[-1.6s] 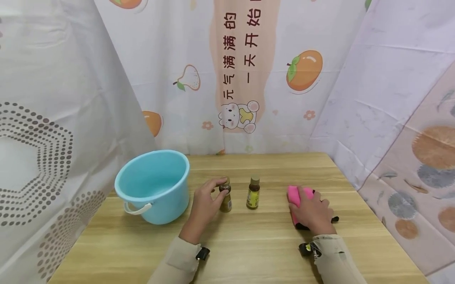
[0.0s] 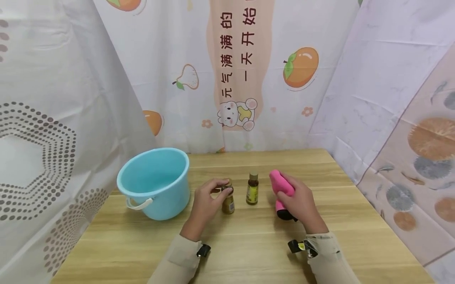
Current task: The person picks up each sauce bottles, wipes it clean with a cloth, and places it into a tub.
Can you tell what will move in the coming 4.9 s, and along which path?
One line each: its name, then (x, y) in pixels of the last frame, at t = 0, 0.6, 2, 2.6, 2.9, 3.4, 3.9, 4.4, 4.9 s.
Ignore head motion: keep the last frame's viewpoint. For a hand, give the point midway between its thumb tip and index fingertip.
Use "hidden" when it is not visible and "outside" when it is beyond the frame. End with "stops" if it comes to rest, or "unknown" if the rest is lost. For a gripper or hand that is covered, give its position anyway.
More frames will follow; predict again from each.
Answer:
pink cloth with black edge: (282, 190) (255, 204) (246, 213) (247, 214) (248, 213) (249, 208) (250, 203) (250, 205) (249, 208)
right hand: (280, 183) (251, 197) (241, 206) (242, 209) (242, 205) (244, 199) stops

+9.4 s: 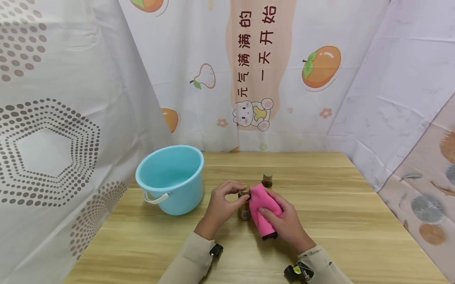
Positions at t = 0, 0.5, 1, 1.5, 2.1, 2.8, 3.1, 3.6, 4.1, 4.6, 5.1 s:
pink cloth with black edge: (264, 207) (261, 213) (260, 217) (261, 216) (262, 209) (261, 214) stops
right hand: (260, 201) (256, 204) (255, 210) (255, 208) (258, 200) (256, 205) (257, 208) (256, 208) (257, 203) stops

